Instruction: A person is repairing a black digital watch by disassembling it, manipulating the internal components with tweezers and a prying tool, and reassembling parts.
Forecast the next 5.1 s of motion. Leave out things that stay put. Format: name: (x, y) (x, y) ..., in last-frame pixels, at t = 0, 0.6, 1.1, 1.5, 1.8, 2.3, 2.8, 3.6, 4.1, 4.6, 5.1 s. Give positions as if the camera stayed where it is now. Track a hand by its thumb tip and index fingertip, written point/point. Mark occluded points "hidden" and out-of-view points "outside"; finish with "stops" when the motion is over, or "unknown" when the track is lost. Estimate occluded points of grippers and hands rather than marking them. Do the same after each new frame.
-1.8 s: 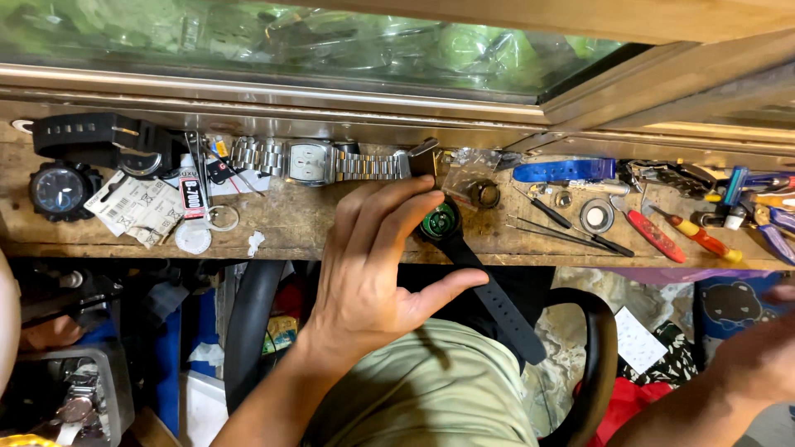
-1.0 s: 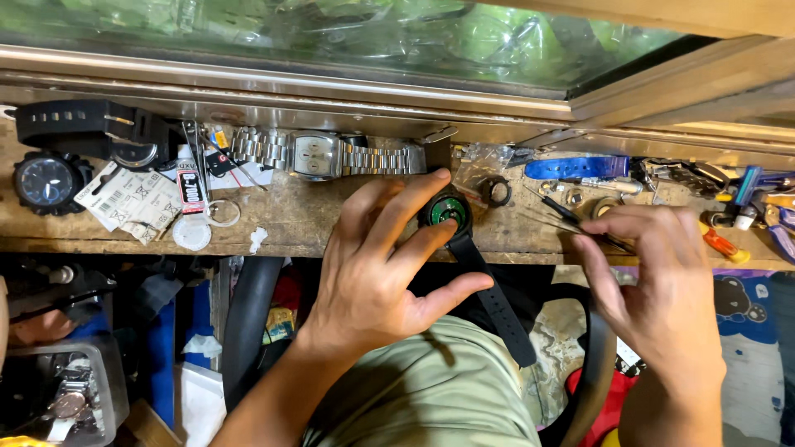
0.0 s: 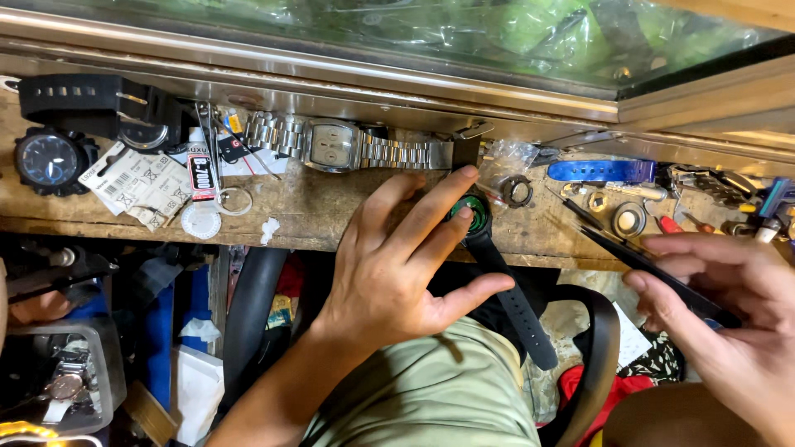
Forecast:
black tweezers: (661, 278) (722, 213) (737, 289) (563, 217) (567, 213) (624, 205) (584, 202) (560, 202) (573, 193) (554, 194) (553, 200)
black plastic spacer ring: (515, 191) (515, 191) (515, 191) (516, 189) (520, 180) (545, 195) (514, 210) (491, 207) (509, 203) (494, 202) (484, 208)
left hand: (516, 278)/(465, 218) (513, 282)/(455, 229) (510, 282)/(464, 211) (511, 283)/(465, 199) (511, 283)/(466, 197) (512, 285)/(468, 197) (510, 286)/(468, 200) stops
right hand: (634, 284)/(652, 247) (764, 263)/(739, 240) (700, 242)/(655, 232) (517, 220)/(525, 196) (534, 205)/(534, 191) (577, 189)/(575, 187) (544, 201)/(543, 215) (514, 211)/(510, 201) (531, 199)/(521, 186) (514, 202)/(501, 184) (505, 209)/(502, 194)

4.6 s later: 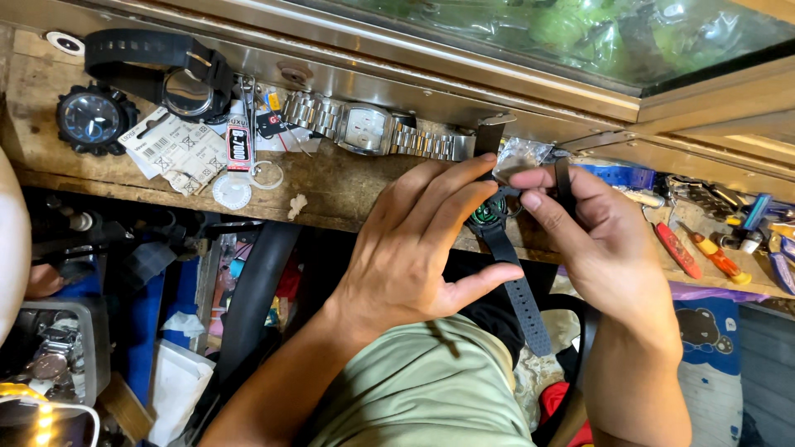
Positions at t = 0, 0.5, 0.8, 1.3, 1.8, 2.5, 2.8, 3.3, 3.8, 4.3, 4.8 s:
black tweezers: (564, 192) (562, 199) (562, 200) (565, 199) (563, 200) (562, 212) (546, 209) (539, 221) (528, 231) stops
black plastic spacer ring: (507, 199) (496, 205) (492, 207) (490, 207) (490, 207) (491, 208) (489, 210) (489, 211) (489, 209) hidden hidden
right hand: (529, 197)/(517, 180) (519, 204)/(516, 190) (516, 205)/(516, 195) (515, 203)/(519, 193) (515, 203)/(516, 191) (501, 218)/(512, 192) (491, 231)/(505, 193) (498, 229)/(507, 205) (505, 234)/(500, 219) stops

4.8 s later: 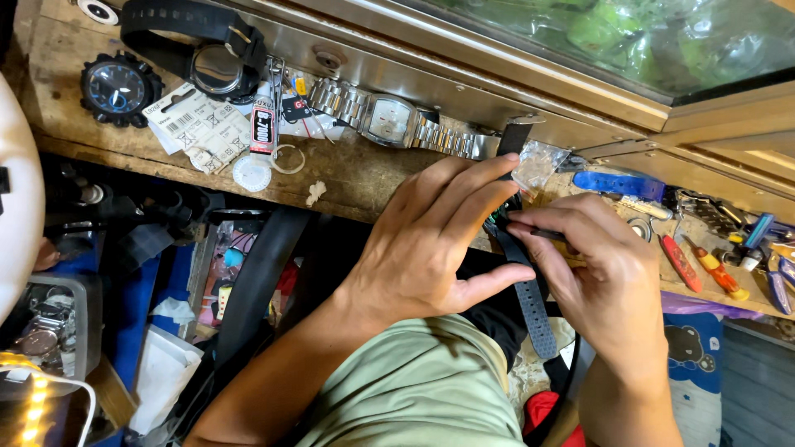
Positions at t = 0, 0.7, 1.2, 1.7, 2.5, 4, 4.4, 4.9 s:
black tweezers: (548, 235) (546, 235) (549, 236) (548, 236) (538, 233) (547, 225) (539, 224) (532, 219)
left hand: (533, 271)/(510, 187) (530, 271)/(501, 194) (527, 270)/(475, 222) (531, 268)/(475, 228) (531, 266)/(480, 226) (531, 268)/(499, 196) (532, 267)/(496, 200) (532, 267)/(496, 203)

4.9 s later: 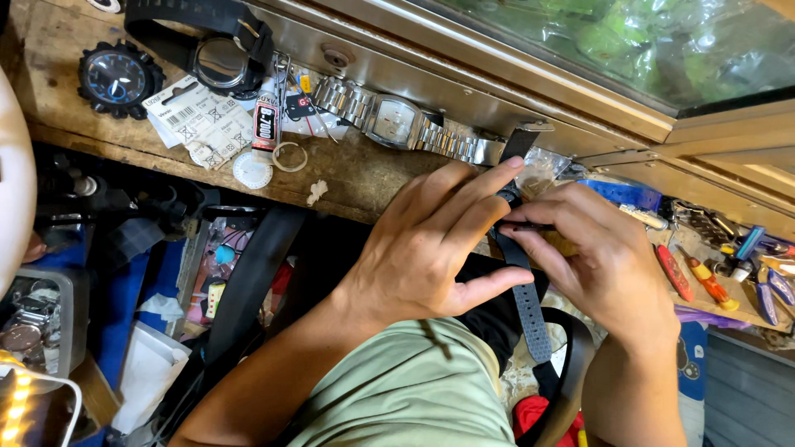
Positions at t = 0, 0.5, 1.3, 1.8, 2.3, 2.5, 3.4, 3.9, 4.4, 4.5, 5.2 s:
black tweezers: (534, 226) (544, 224) (618, 221) (613, 216) (616, 213) (612, 208) (605, 204) (628, 215) (613, 220) (616, 222) (615, 235)
left hand: (533, 274)/(500, 209) (533, 274)/(505, 200) (534, 275)/(503, 206) (534, 272)/(501, 212) (537, 272)/(501, 220) (536, 272)/(496, 224) (538, 274)/(503, 209) (539, 274)/(502, 211) (541, 275)/(498, 215) (540, 275)/(510, 201) (543, 274)/(512, 198)
right hand: (517, 236)/(510, 218) (523, 232)/(519, 218) (619, 216)/(626, 215) (597, 207)/(613, 211) (597, 202)/(616, 206) (598, 198)/(614, 200) (595, 197)/(605, 198) (612, 204)/(631, 208) (593, 211)/(616, 213) (594, 212)/(618, 215) (594, 223)/(615, 230)

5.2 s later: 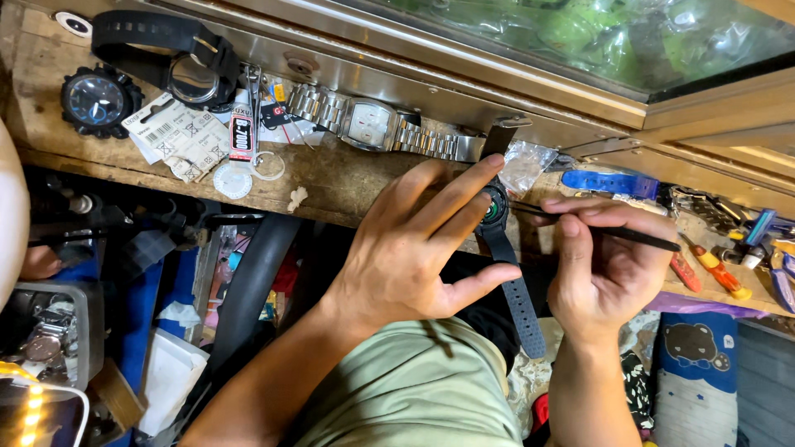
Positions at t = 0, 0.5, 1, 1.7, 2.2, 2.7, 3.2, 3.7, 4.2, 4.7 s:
black tweezers: (596, 227) (591, 232) (589, 232) (588, 234) (588, 238) (630, 237) (615, 265) (603, 268) (595, 267) (599, 260)
right hand: (574, 215)/(596, 222) (566, 219)/(589, 226) (565, 219)/(588, 225) (566, 222)/(588, 228) (561, 222)/(583, 229) (610, 225)/(634, 237) (600, 247)/(621, 261) (581, 247)/(606, 260) (574, 247)/(599, 260) (579, 239)/(604, 254)

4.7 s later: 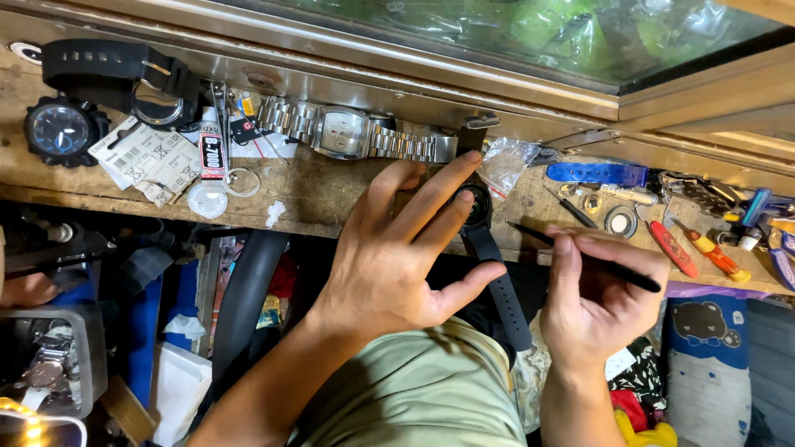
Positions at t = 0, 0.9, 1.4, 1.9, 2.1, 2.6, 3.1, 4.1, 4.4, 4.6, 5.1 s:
black tweezers: (586, 257) (570, 234) (560, 224) (556, 223) (555, 224) (559, 224) (591, 254) (552, 242) (552, 242) (552, 242) hidden
small black screwdriver: (574, 211) (574, 211) (574, 211) (574, 211) (574, 211) (574, 211) (574, 211) (565, 207) (600, 190) (584, 205) (533, 174)
right hand: (564, 237)/(590, 250) (548, 221)/(571, 227) (547, 210)/(572, 219) (539, 208)/(564, 219) (539, 209)/(564, 220) (543, 211)/(569, 220) (568, 241)/(604, 254) (578, 219)/(590, 212) (607, 206)/(624, 200) (585, 206)/(602, 194) (547, 170)/(545, 161)

